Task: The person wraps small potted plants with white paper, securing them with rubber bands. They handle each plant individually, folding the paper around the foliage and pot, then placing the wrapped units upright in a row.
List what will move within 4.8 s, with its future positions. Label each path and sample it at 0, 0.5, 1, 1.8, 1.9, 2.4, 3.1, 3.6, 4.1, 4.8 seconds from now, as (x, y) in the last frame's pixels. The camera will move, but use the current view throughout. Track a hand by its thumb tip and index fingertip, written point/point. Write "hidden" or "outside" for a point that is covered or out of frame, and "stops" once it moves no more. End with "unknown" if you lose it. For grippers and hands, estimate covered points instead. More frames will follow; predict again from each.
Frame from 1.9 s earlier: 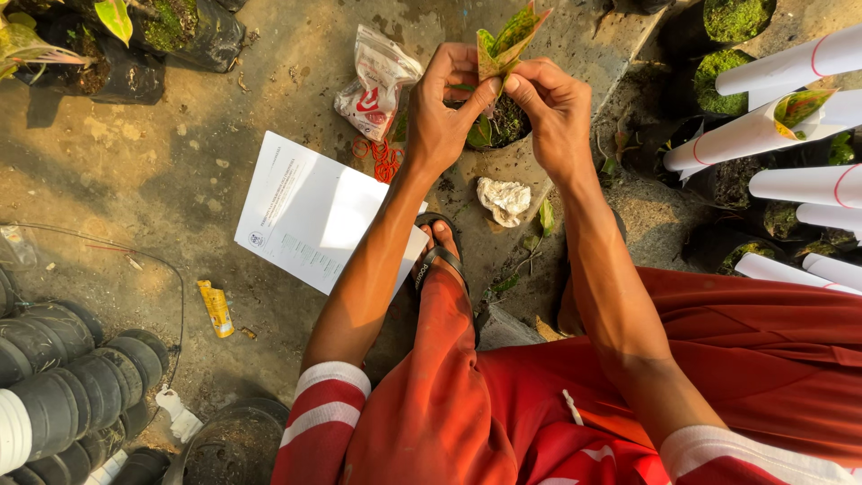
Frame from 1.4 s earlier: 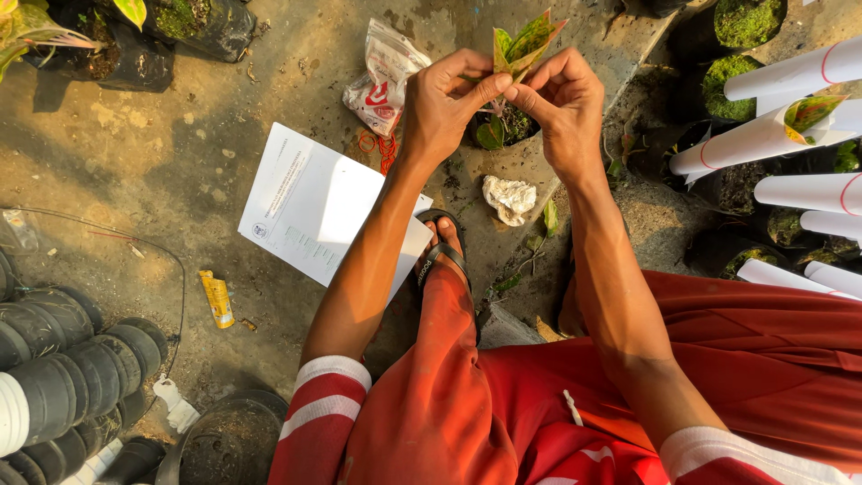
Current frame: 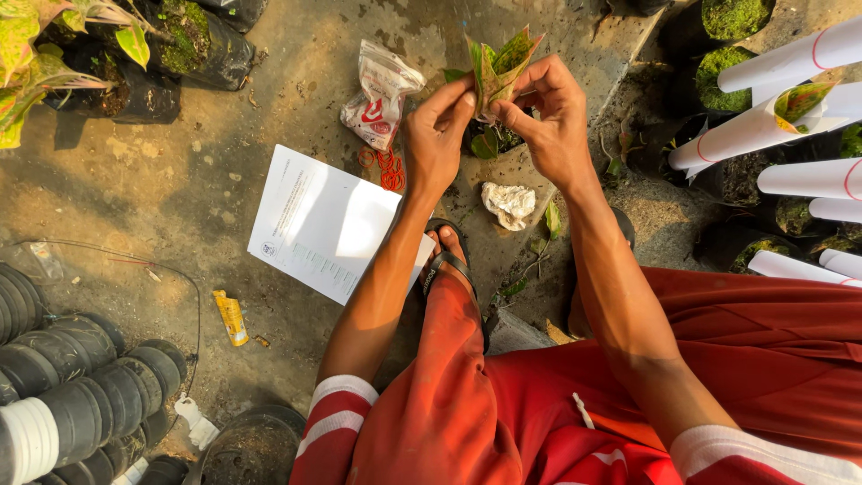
left hand: (469, 93)/(473, 73) (470, 87)/(461, 85) (492, 91)/(494, 93) (499, 97)/(502, 63) (499, 97)/(496, 52) (454, 95)/(461, 76) (505, 108)/(501, 62) (504, 99)/(506, 84) (499, 100)/(499, 86) (502, 106)/(499, 86)
right hand: (497, 102)/(517, 87) (497, 105)/(517, 92) (508, 87)/(527, 76) (509, 96)/(519, 76) (509, 101)/(517, 72) (510, 91)/(520, 71) (510, 90)/(523, 78) (516, 100)/(530, 87) (502, 114)/(510, 110) (505, 108)/(514, 96)

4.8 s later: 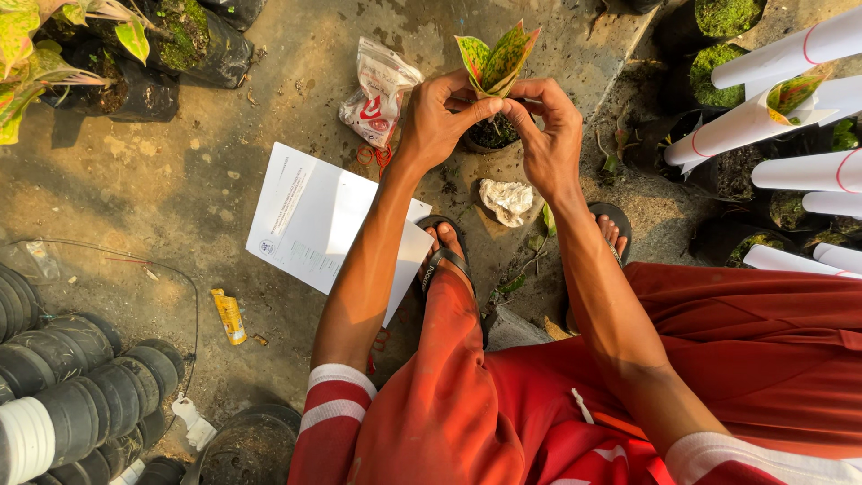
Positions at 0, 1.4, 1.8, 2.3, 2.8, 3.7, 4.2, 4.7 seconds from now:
white printed paper sheet: (330, 224) (330, 224) (330, 224) (330, 224) (330, 224) (330, 224) (330, 224) (312, 223)
left hand: (498, 102)/(494, 82) (490, 84)/(489, 63) (496, 89)/(494, 67) (489, 85)/(482, 77) (487, 84)/(483, 72) (498, 97)/(493, 89) (492, 101)/(486, 86) (491, 103)/(487, 87)
right hand: (500, 104)/(509, 91) (476, 123)/(491, 104) (478, 119)/(499, 114) (488, 117)/(495, 104) (479, 125)/(488, 118) (495, 93)/(509, 96) (502, 139)/(508, 147) (402, 258)/(401, 230)

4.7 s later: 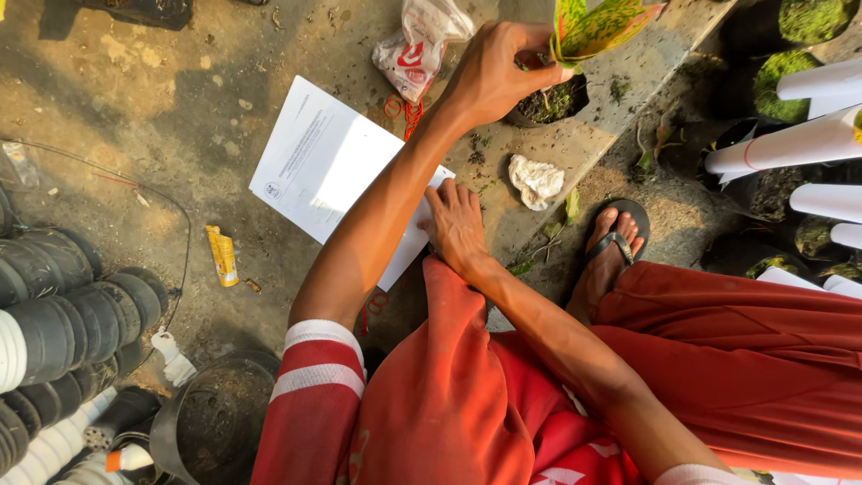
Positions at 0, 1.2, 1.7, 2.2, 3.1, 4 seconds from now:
white printed paper sheet: (339, 172) (381, 153) (381, 149) (376, 146) (367, 151) (377, 173)
left hand: (567, 72)/(565, 53) (567, 69)/(569, 46) (566, 65)/(567, 45) (563, 63)/(557, 26) (569, 63)/(568, 27) (568, 66)/(573, 45)
right hand: (425, 225)/(429, 196) (459, 200)/(477, 153) (456, 198)/(480, 160) (433, 240)/(420, 208) (404, 269)/(395, 220) (496, 221)/(491, 220)

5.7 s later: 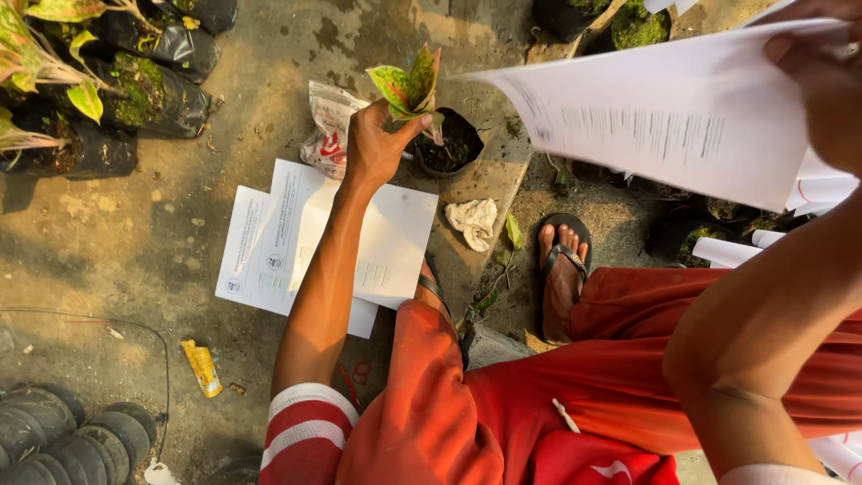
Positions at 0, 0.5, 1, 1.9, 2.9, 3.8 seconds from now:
small potted plant with speckled leaves: (424, 108) (437, 127) (450, 119) (455, 109) (460, 108) (464, 100)
white printed paper sheet: (660, 115) (567, 76) (571, 60) (550, 121) (463, 142) (452, 125)
left hand: (429, 119)/(421, 105) (449, 138)/(438, 111) (450, 130)/(444, 113) (450, 119)/(448, 106) (459, 129)/(456, 103) (436, 114)/(390, 49)
right hand: (744, 71)/(733, 54) (665, 69)/(665, 52) (660, 64)/(655, 54) (627, 174)/(628, 166) (469, 172)/(458, 141) (447, 153)/(441, 108)

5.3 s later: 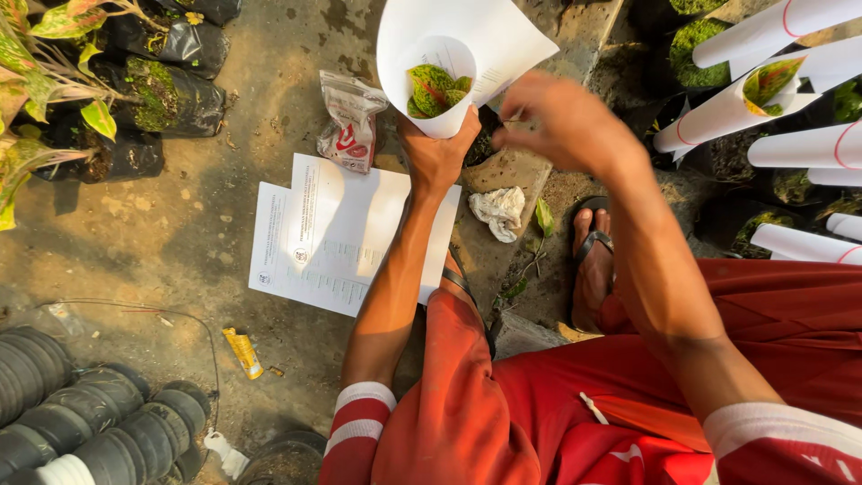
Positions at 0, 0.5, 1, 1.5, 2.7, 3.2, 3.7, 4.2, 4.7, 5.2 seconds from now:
small potted plant with speckled leaves: (439, 94) (445, 82) (416, 49) (405, 69) (409, 71) (418, 76) (457, 46) (475, 42) (424, 58) (397, 65)
white printed paper sheet: (455, 54) (445, 94) (454, 69) (447, 103) (452, 114) (451, 122) (413, 120) (445, 70) (440, 66) (428, 76)
left hand: (475, 108)/(457, 92) (483, 94)/(403, 68) (455, 79)/(384, 54) (446, 89)/(388, 59) (442, 117)/(404, 49) (417, 119)/(409, 43) (395, 137)/(374, 80) (410, 94)/(349, 71) (469, 119)/(452, 92) (455, 109)/(452, 102)
right hand: (495, 143)/(502, 92) (490, 122)/(496, 119) (520, 155)/(513, 139) (510, 189)/(513, 180) (517, 222)/(509, 185) (510, 84)/(464, 35) (435, 127)/(418, 83) (437, 115)/(434, 79) (449, 134)/(465, 29) (468, 110)/(472, 99)

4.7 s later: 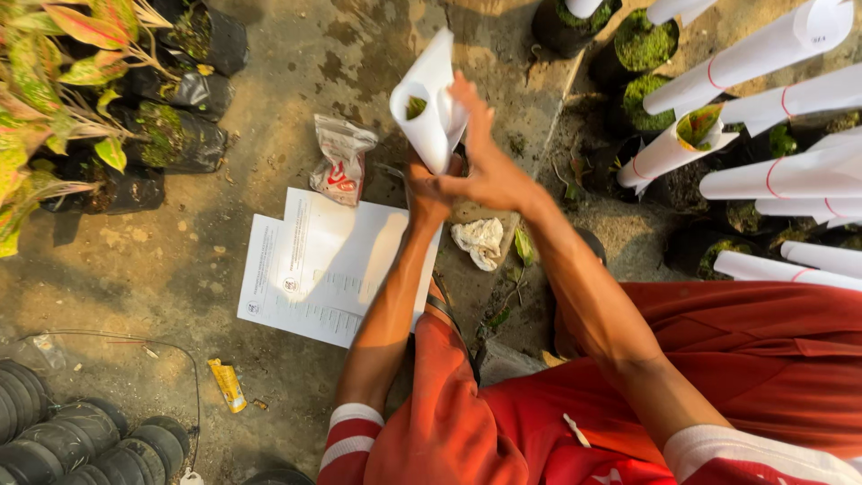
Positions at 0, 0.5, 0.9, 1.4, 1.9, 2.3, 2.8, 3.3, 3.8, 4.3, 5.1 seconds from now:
small potted plant with speckled leaves: (416, 108) (392, 114) (438, 113) (445, 122) (450, 118) (443, 115) (435, 111) (464, 132) (480, 144) (477, 129) (465, 132)
white printed paper sheet: (431, 115) (420, 123) (441, 132) (446, 137) (450, 133) (445, 124) (439, 123) (464, 141) (477, 151) (473, 141) (463, 132)
white printed paper sheet: (353, 253) (353, 253) (353, 253) (353, 253) (314, 248) (320, 235) (317, 241) stops
red rubber band: hidden hidden hidden hidden hidden hidden hidden (501, 159) (514, 154) (512, 142) (439, 149)
left hand: (457, 160)/(441, 137) (444, 151)/(442, 146) (468, 169)/(447, 126) (465, 163)/(461, 138) (472, 150)/(462, 119) (471, 146)/(463, 119) (464, 141)/(458, 124) (480, 162)/(462, 114) (498, 170)/(481, 138) (490, 155)/(472, 123) (477, 154)/(433, 100)
right hand: (441, 173)/(455, 84) (457, 152)/(460, 143) (457, 182)/(454, 179) (426, 262)/(414, 254) (386, 278)/(371, 264) (383, 237)/(375, 225) (414, 238)/(407, 228) (501, 153)/(495, 158) (501, 147)/(502, 157) (517, 149)/(501, 147) (440, 162)/(462, 77)

